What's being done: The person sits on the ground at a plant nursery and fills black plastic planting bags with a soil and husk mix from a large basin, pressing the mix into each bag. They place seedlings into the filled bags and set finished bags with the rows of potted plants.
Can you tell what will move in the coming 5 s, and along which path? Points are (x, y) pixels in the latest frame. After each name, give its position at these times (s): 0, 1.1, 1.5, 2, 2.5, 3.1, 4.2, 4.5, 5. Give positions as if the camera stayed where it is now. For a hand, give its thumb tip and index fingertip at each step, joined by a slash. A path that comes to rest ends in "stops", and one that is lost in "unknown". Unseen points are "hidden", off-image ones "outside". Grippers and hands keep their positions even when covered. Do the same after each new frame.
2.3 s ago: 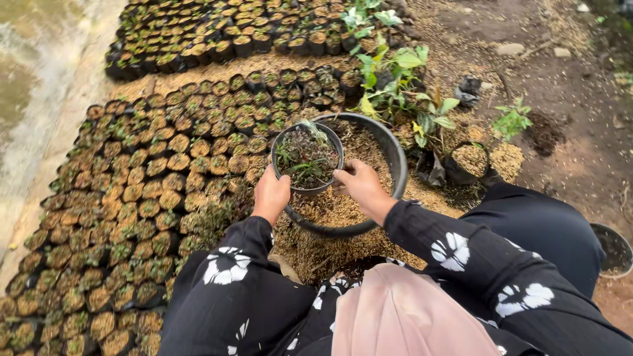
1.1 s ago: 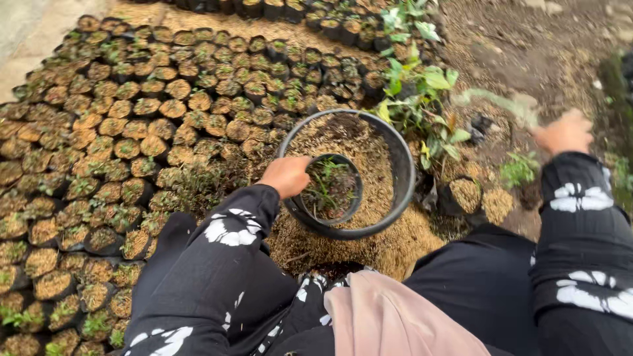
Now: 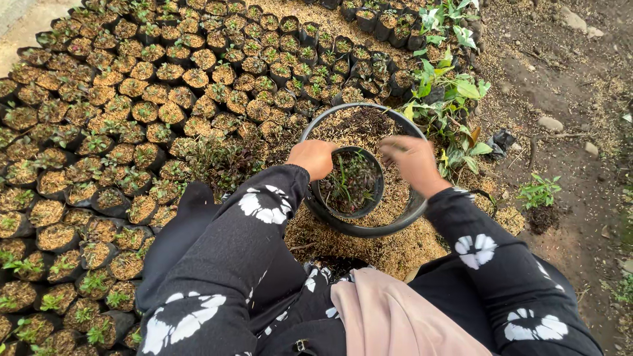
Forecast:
small black plastic pot: (348, 182) (355, 193) (350, 191) (346, 177) (348, 177) (355, 185) (361, 189) (360, 189) (363, 198)
clump of seedlings with root ball: (349, 182) (356, 193) (351, 192) (346, 177) (349, 177) (358, 185) (362, 189) (360, 190) (370, 195)
left hand: (324, 159)/(339, 150) (339, 168)/(344, 167) (333, 165)/(340, 165) (326, 152)/(325, 152) (326, 152)/(323, 153) (338, 159)/(335, 159) (343, 166)/(342, 164) (337, 164)/(341, 164) (363, 203)/(379, 170)
right hand: (384, 151)/(379, 145) (375, 171)/(370, 161) (373, 166)/(370, 159) (371, 195)/(380, 181) (377, 185)/(380, 177) (378, 166)/(374, 158) (394, 149)/(393, 143) (383, 170)/(368, 159) (382, 196)/(384, 188)

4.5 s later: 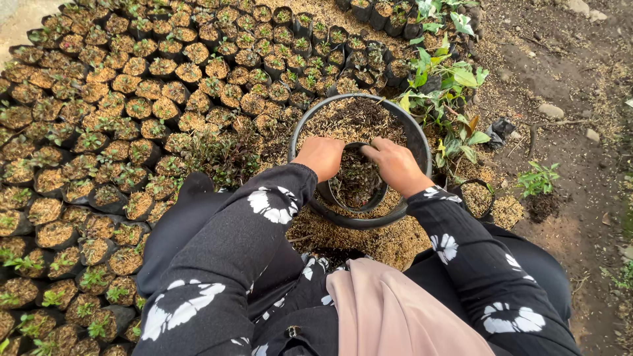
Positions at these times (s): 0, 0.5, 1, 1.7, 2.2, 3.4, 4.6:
small black plastic pot: (356, 179) (358, 188) (356, 178) (355, 172) (348, 160) (339, 164) (337, 152)
clump of seedlings with root ball: (356, 180) (366, 184) (355, 182) (344, 179) (345, 163) (348, 165) (363, 188)
left hand: (333, 155)/(336, 155) (359, 193)/(374, 159) (348, 168)/(358, 151) (330, 161)/(327, 158) (327, 143)/(327, 127) (318, 136)/(318, 138) (360, 169)/(359, 146)
right hand: (379, 159)/(363, 149) (379, 186)/(381, 177) (483, 138)/(487, 122) (351, 178)/(357, 166) (358, 168)/(357, 152) (374, 166)/(372, 151) (371, 152)/(367, 167)

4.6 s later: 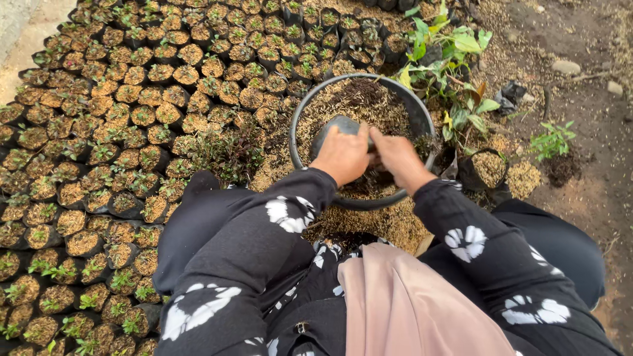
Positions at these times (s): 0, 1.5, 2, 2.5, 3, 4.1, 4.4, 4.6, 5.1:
small black plastic pot: (339, 136) (435, 59) outside (578, 292) (566, 288) (550, 239) (546, 225) stops
clump of seedlings with root ball: (370, 170) (365, 145) (365, 145) (365, 145) (365, 145) (388, 169) (377, 166) (374, 154) (357, 126)
left hand: (364, 151)/(361, 127) (286, 91)/(293, 86) (283, 96)/(290, 107) (281, 93)/(281, 108) (277, 88)/(275, 100) (402, 169)/(403, 150) (393, 166)/(404, 153) (381, 150)/(389, 143) (350, 111)/(341, 101)
right hand: (374, 133)/(372, 148) (447, 96)/(452, 77) (600, 273)/(607, 275) (542, 280)/(544, 283) (529, 285)/(537, 286) (406, 110)/(401, 103) (372, 97)/(370, 90) (398, 105)/(398, 98) (377, 145)/(388, 128)

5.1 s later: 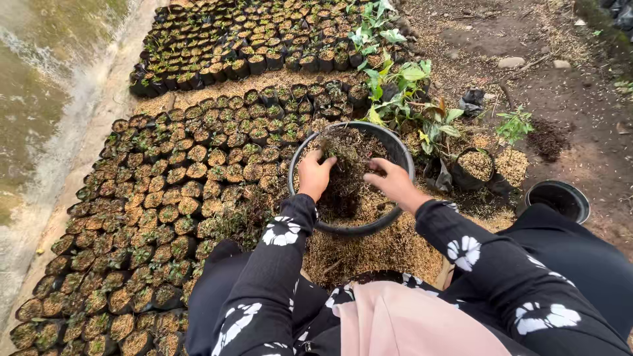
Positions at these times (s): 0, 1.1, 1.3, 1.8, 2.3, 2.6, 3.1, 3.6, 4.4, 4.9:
left hand: (335, 158)/(325, 153) (339, 154)/(328, 146) (337, 155)/(322, 144) (352, 167)/(348, 151) (329, 152)/(321, 146) (349, 153)/(342, 142) (351, 151)/(349, 146) (352, 151)/(348, 144) (323, 132)/(319, 132) (343, 157)/(339, 152)
right hand: (367, 178)/(373, 162) (351, 177)/(353, 149) (365, 174)/(358, 153) (358, 160)/(358, 147) (371, 162)/(372, 145) (353, 169)/(355, 150) (360, 160)/(361, 142) (374, 173)/(373, 148) (375, 179)/(373, 167) (382, 144)/(378, 140)

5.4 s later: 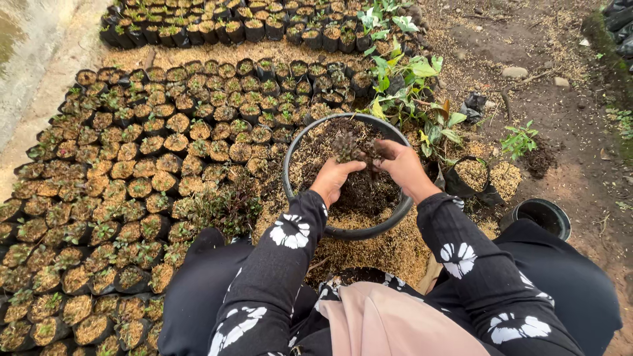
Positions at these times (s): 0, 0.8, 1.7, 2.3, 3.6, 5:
clump of seedlings with root ball: (349, 163) (351, 175) (358, 191) (344, 189) (362, 165) (357, 161)
small dark seedling with roots: hidden (385, 142) (438, 107) (272, 129) hidden hidden
left hand: (362, 166)/(362, 161) (358, 174)/(357, 167) (363, 193)/(358, 179) (380, 184)/(372, 174) (362, 157)/(360, 148) (353, 159)/(349, 148)
right hand: (375, 161)/(373, 142) (389, 138)/(389, 130) (435, 107)/(441, 98) (298, 137)/(293, 116) (376, 164)/(374, 149) (438, 140)/(448, 127)

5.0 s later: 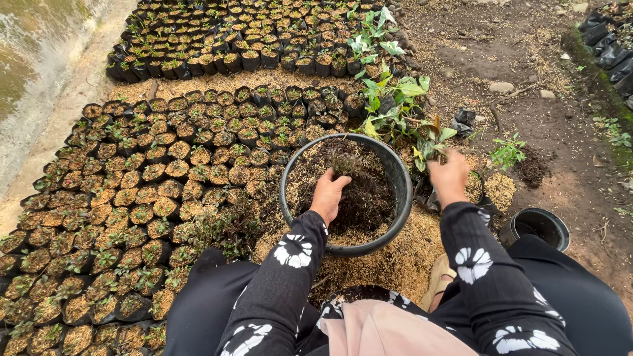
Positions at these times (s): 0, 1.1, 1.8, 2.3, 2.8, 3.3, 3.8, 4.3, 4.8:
small seedling with roots: (435, 153) (397, 166) (385, 166) (388, 167) (382, 166) hidden hidden hidden hidden
right hand: (429, 156)/(438, 143) (403, 155)/(400, 149) (389, 167)/(384, 163) (388, 167)/(382, 165) (382, 167)/(378, 164) (396, 167)/(397, 157) (367, 177)/(364, 172) (388, 166)/(389, 158) (375, 173)/(372, 166)

